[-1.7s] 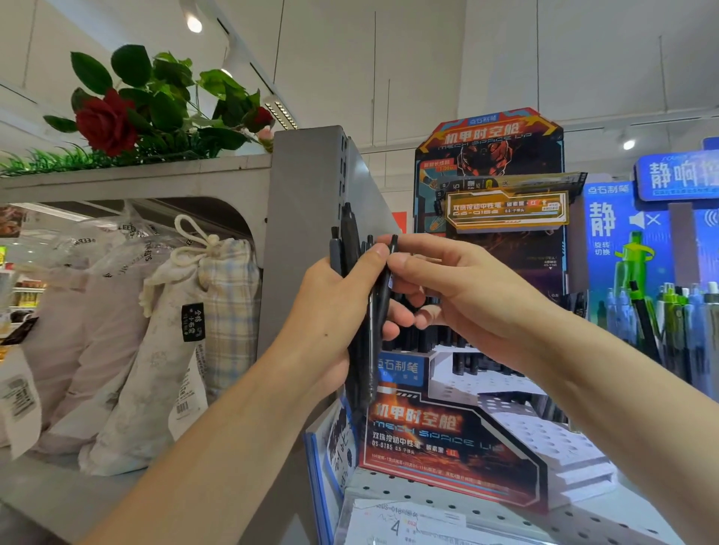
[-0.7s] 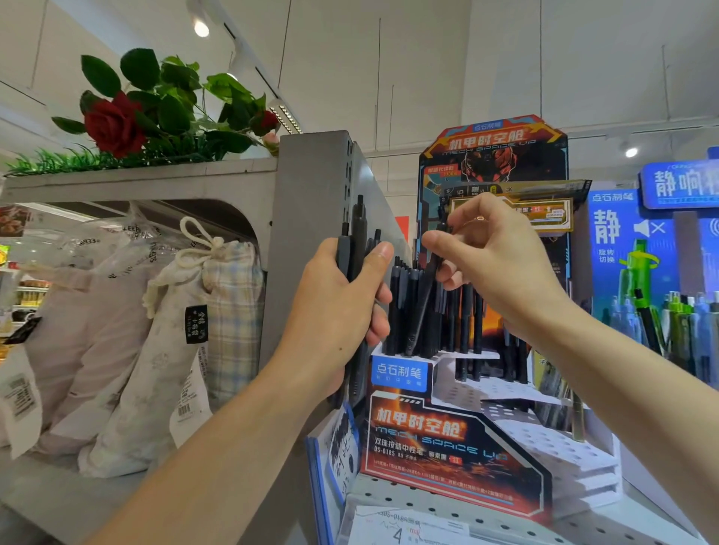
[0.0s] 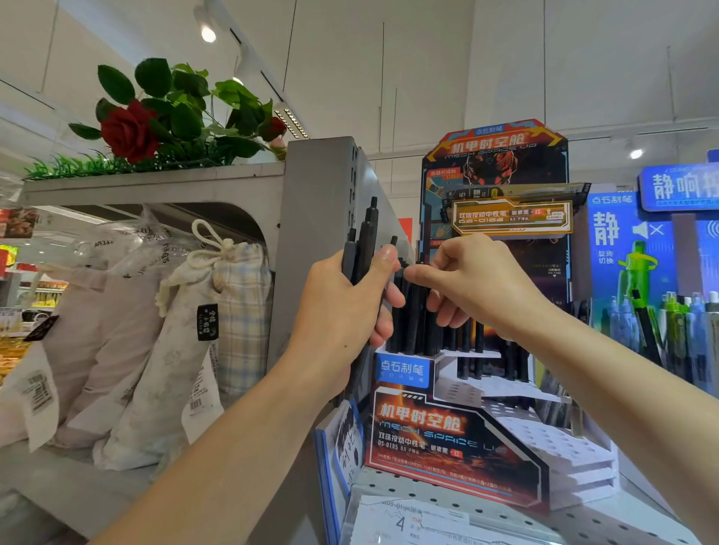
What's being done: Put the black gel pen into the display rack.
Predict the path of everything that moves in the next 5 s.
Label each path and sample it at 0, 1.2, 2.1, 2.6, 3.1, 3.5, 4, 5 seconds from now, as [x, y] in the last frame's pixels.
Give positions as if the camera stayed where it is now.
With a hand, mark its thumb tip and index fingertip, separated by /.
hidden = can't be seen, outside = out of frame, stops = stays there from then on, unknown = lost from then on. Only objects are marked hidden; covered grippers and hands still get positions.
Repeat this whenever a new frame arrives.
bunch of black gel pens: [362, 292] [363, 299] [373, 299] [371, 303] [364, 312] [370, 309] [406, 337] [441, 323]
black gel pen: hidden [386, 296] [457, 283] [438, 298] [431, 307] [428, 309] hidden hidden
black gel pen: hidden hidden hidden hidden [385, 279] [392, 275] [450, 290] [485, 320]
left hand: [389, 243]/[398, 267] [388, 250]/[400, 257] [401, 245]/[392, 266] [401, 251]/[418, 263] [387, 258]/[395, 269] [389, 257]/[402, 263] [449, 268]/[465, 279] [475, 258]/[498, 276]
right hand: [403, 268]/[428, 285] [409, 248]/[419, 287] [462, 241]/[466, 242] [426, 264]/[446, 266] [420, 275]/[442, 292] [416, 282]/[441, 301] [460, 237]/[433, 255] [468, 283]/[482, 290]

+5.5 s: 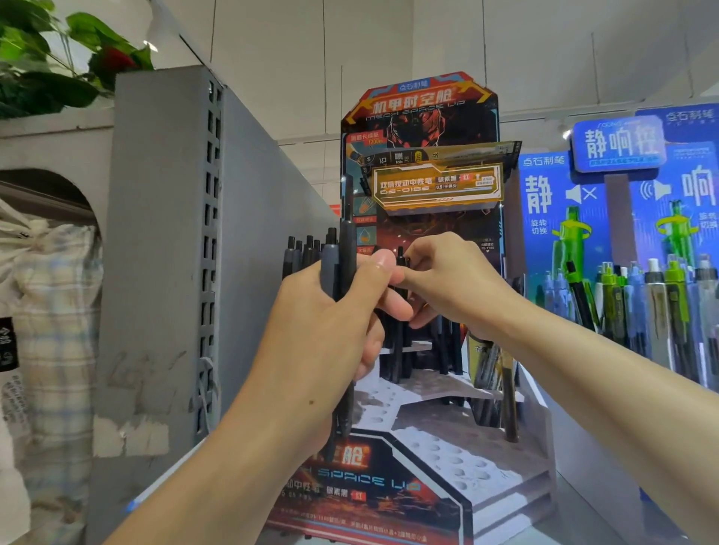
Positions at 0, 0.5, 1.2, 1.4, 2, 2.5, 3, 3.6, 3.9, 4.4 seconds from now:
bunch of black gel pens: [342, 326] [341, 335] [342, 327] [343, 325] [355, 311] [375, 310] [363, 323] [357, 326] [357, 323] [367, 325]
black gel pen: hidden hidden hidden hidden [381, 305] [416, 271] [433, 313] [424, 322] [422, 329] [426, 333]
left hand: [382, 250]/[406, 284] [383, 249]/[409, 275] [381, 235]/[403, 261] [383, 232]/[407, 253] [387, 233]/[394, 205] [401, 229]/[418, 215] [390, 219]/[397, 240] [382, 220]/[401, 244] [386, 220]/[392, 231] [399, 224]/[407, 246]
right hand: [384, 269]/[407, 280] [385, 295]/[403, 295] [388, 317]/[406, 309] [388, 314]/[408, 311] [393, 239]/[391, 260] [438, 197]/[418, 217] [430, 263]/[432, 273] [419, 275]/[421, 278] [411, 295]/[419, 290] [423, 301]/[434, 308]

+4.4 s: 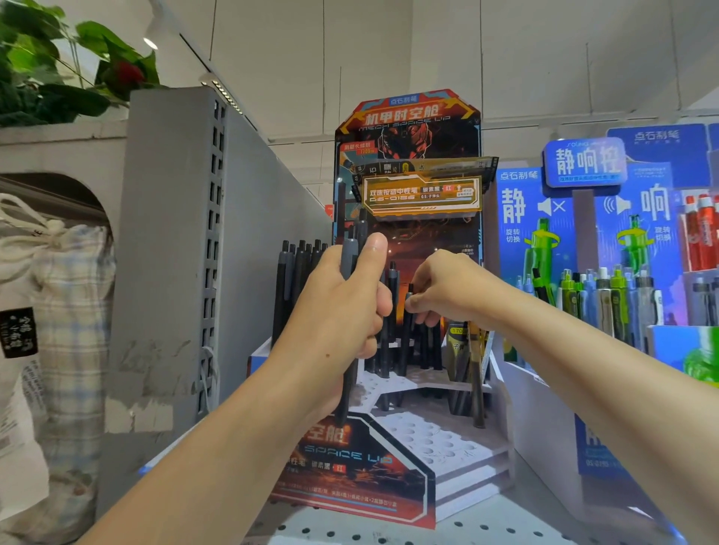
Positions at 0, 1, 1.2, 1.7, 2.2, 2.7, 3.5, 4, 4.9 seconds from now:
bunch of black gel pens: [349, 320] [354, 322] [355, 321] [351, 324] [355, 324] [368, 319] hidden hidden hidden
black gel pen: hidden hidden hidden hidden hidden [390, 274] [422, 314] [415, 322] [416, 331]
left hand: [378, 232]/[387, 251] [385, 228]/[391, 253] [385, 232]/[392, 259] [381, 236]/[392, 257] [384, 236]/[390, 252] [400, 217]/[418, 243] [357, 240]/[382, 262] [363, 244]/[386, 265] [372, 262]/[396, 260]
right hand: [405, 301]/[414, 307] [399, 303]/[405, 306] [401, 308]/[407, 313] [376, 277]/[387, 273] [373, 284]/[371, 285] [403, 216]/[397, 231] [416, 289]/[427, 283] [411, 305]/[420, 296] [414, 317]/[422, 317]

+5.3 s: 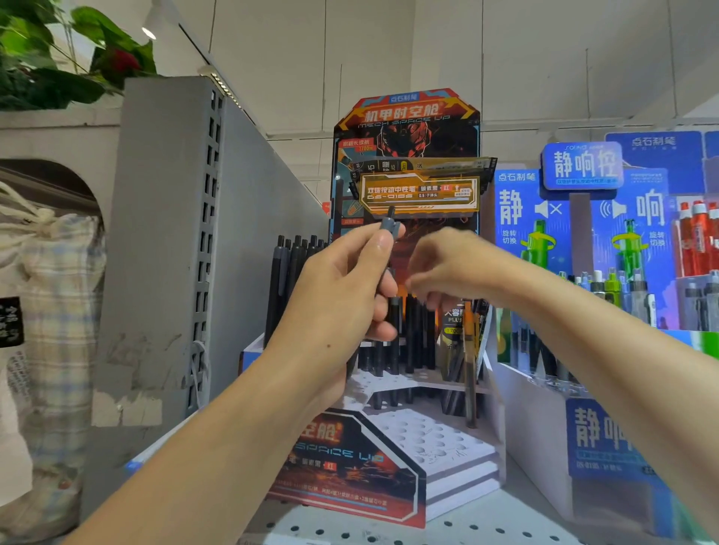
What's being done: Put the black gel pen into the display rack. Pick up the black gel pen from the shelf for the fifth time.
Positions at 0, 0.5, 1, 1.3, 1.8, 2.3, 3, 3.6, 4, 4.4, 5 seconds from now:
black gel pen: [370, 287] [414, 261] [429, 277] [425, 310] [421, 328] [425, 332] [424, 335] [428, 335] [428, 335] hidden hidden
left hand: [381, 236]/[407, 221] [425, 258]/[398, 231] [449, 358]/[460, 362] [499, 499]/[501, 481] [479, 506]/[484, 493] [481, 510]/[485, 492] [476, 507]/[481, 495] [465, 472]/[482, 485] outside unknown
right hand: [404, 279]/[411, 278] [413, 228]/[406, 251] [421, 249]/[428, 264] [416, 284]/[429, 286] [417, 301]/[427, 308] [423, 312]/[432, 314] [419, 315]/[433, 317] [440, 279]/[446, 276] outside unknown

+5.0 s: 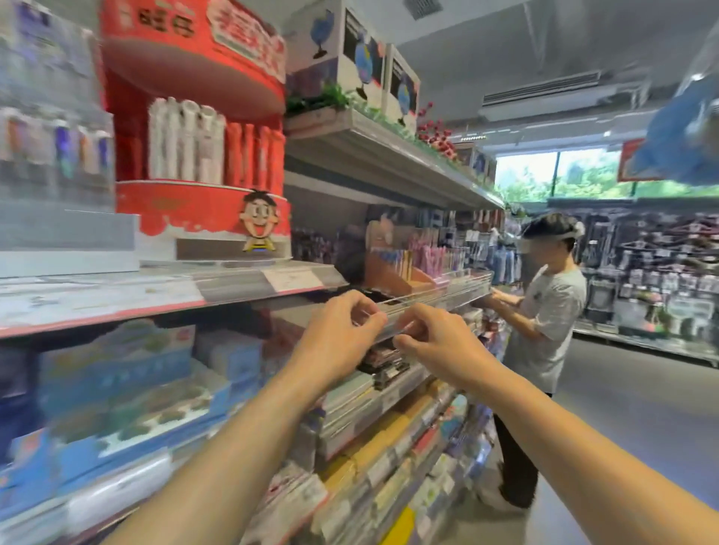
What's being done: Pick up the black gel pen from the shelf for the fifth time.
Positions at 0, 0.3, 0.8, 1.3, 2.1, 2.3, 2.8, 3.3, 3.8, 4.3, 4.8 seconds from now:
bunch of black gel pens: hidden hidden [356, 296] [356, 296] [350, 298] [349, 298] [342, 298] [335, 298] [345, 275] [367, 256] [370, 262]
left hand: [388, 306]/[384, 309] [402, 277]/[399, 277] [351, 286]/[332, 283] [336, 290]/[320, 299] [336, 297]/[328, 299] [331, 295]/[329, 300] [327, 301]/[316, 302] [322, 294]/[317, 299] [342, 264]/[338, 264] [354, 252]/[344, 232] [345, 251]/[341, 242]
right hand: [394, 331]/[396, 322] [402, 291]/[404, 286] [363, 286]/[364, 285] [347, 288]/[357, 289] [337, 301]/[337, 292] [340, 303]/[338, 294] [344, 297]/[335, 295] [339, 296]/[338, 294] [338, 252]/[332, 264] [344, 230]/[336, 235] [348, 239]/[327, 250]

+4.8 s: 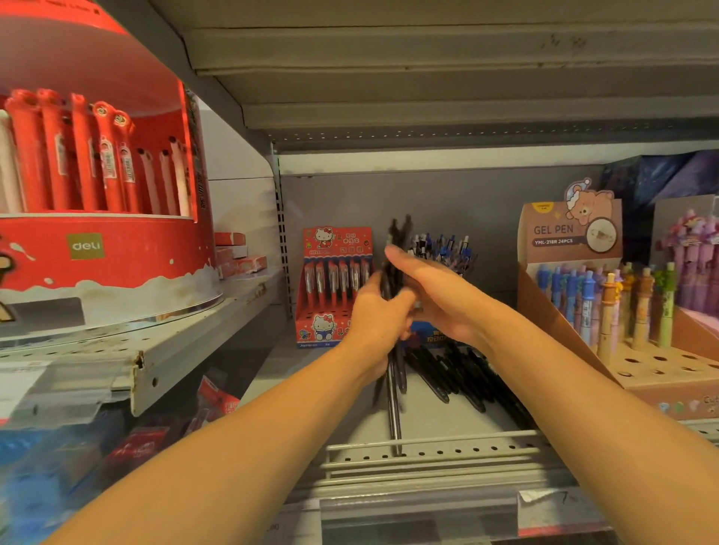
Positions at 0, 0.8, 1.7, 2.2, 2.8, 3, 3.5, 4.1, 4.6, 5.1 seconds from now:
bunch of black gel pens: [394, 320] [342, 294] [388, 317] [388, 323] [398, 342] [368, 327] [349, 331] [351, 329] [358, 336] [364, 273]
black gel pen: hidden hidden hidden hidden hidden hidden hidden [427, 369] [434, 331] [441, 261]
left hand: [403, 281]/[394, 263] [330, 245]/[332, 254] [414, 299]/[404, 297] [414, 312]/[412, 312] [418, 324]/[417, 332] [385, 302]/[383, 308] [366, 320]/[365, 326] [372, 315]/[369, 320] [385, 320]/[378, 326] [388, 242]/[385, 261]
right hand: [378, 261]/[369, 279] [392, 366]/[384, 379] [394, 346]/[388, 343] [403, 299]/[400, 265] [391, 266]/[378, 264] [415, 306]/[414, 309] [403, 355]/[428, 350] [405, 354]/[417, 348] [431, 329]/[436, 328] [423, 284]/[441, 296]

